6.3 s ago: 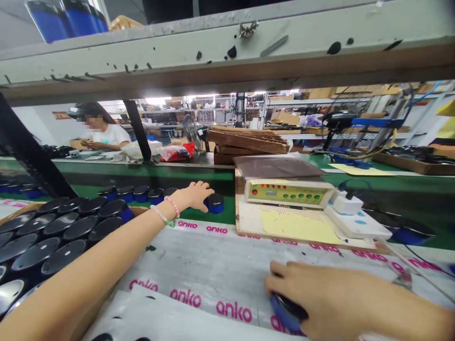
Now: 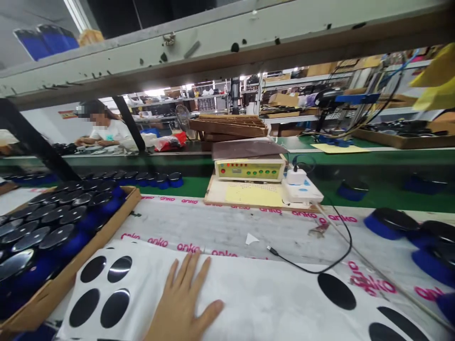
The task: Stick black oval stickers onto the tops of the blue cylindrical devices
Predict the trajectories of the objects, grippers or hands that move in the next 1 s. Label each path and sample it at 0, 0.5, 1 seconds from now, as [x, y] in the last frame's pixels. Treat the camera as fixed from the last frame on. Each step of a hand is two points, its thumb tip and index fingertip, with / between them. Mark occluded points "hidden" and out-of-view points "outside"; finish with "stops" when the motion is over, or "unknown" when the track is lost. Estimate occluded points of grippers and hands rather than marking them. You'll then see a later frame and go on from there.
white sheet of black oval stickers: [238, 298] [289, 299] [289, 299]
blue cylindrical device with black top: [353, 190] [353, 190] [292, 195]

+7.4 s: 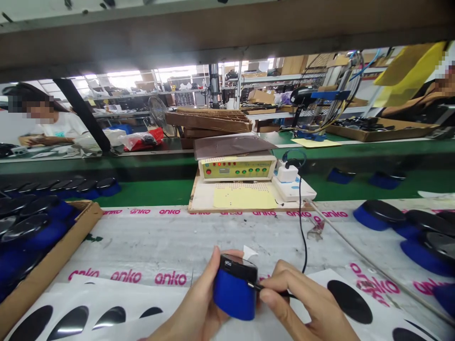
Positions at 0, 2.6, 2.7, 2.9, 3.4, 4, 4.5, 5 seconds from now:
blue cylindrical device with black top: [236, 286] [241, 235] [216, 226] [210, 223] [197, 219] stops
blue cylindrical device with black top: [341, 176] [334, 167] [351, 151] [356, 181] [274, 279] [269, 273] [287, 280] [268, 261]
black charging cable: [305, 256] [329, 220] [330, 218] [336, 225] [381, 280] [361, 272] [326, 252] [333, 254]
left hand: [221, 249]/[243, 255] [240, 243]/[234, 210] [222, 232]/[217, 205] [229, 225]/[217, 196] [270, 249]/[293, 254] [308, 314]/[259, 236] [296, 308]/[329, 325] [261, 268]/[267, 225]
right hand: [266, 292]/[262, 301] [342, 153]/[343, 155] [364, 138]/[363, 150] [390, 172]/[438, 183] outside [328, 314]/[323, 331] [324, 309]/[305, 310] [316, 286]/[313, 303]

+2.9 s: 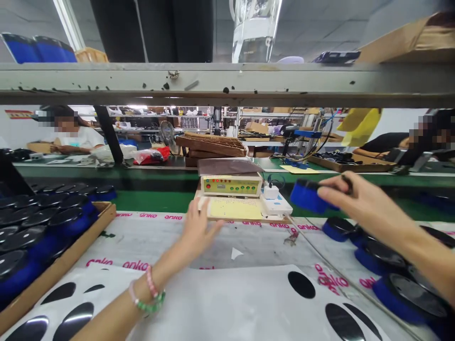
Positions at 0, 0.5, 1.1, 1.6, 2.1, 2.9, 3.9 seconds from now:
blue cylindrical device with black top: [209, 222] [199, 219] stops
blue cylindrical device with black top: [308, 196] [251, 256] [247, 249] [256, 248] [249, 250] [219, 208] [219, 208]
blue cylindrical device with black top: [338, 229] [338, 229] [338, 229] [338, 229] [338, 229] [248, 255] [248, 241]
black charging cable: [302, 231] [297, 238] [295, 241] [280, 234] [290, 241] [260, 201] [280, 219]
left hand: [223, 222]/[216, 202] [244, 222]/[262, 236] [260, 252]/[242, 225] [257, 256]/[272, 262] [244, 254]/[249, 222] [246, 247]/[256, 217] [260, 257]/[247, 209]
right hand: [314, 188]/[337, 196] [290, 265]/[284, 277] [275, 263]/[273, 274] [275, 264]/[265, 265] [276, 259]/[277, 275] [254, 249]/[258, 239] [269, 244]/[260, 249]

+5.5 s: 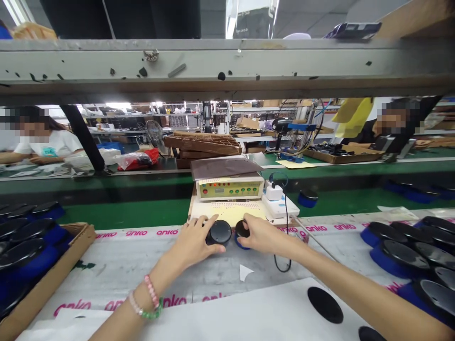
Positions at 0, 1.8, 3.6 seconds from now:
blue cylindrical device with black top: hidden [276, 275] [265, 244]
black charging cable: [286, 265] hidden [347, 276]
left hand: [223, 245]/[216, 215] [254, 261]/[272, 234] [282, 263]/[272, 223]

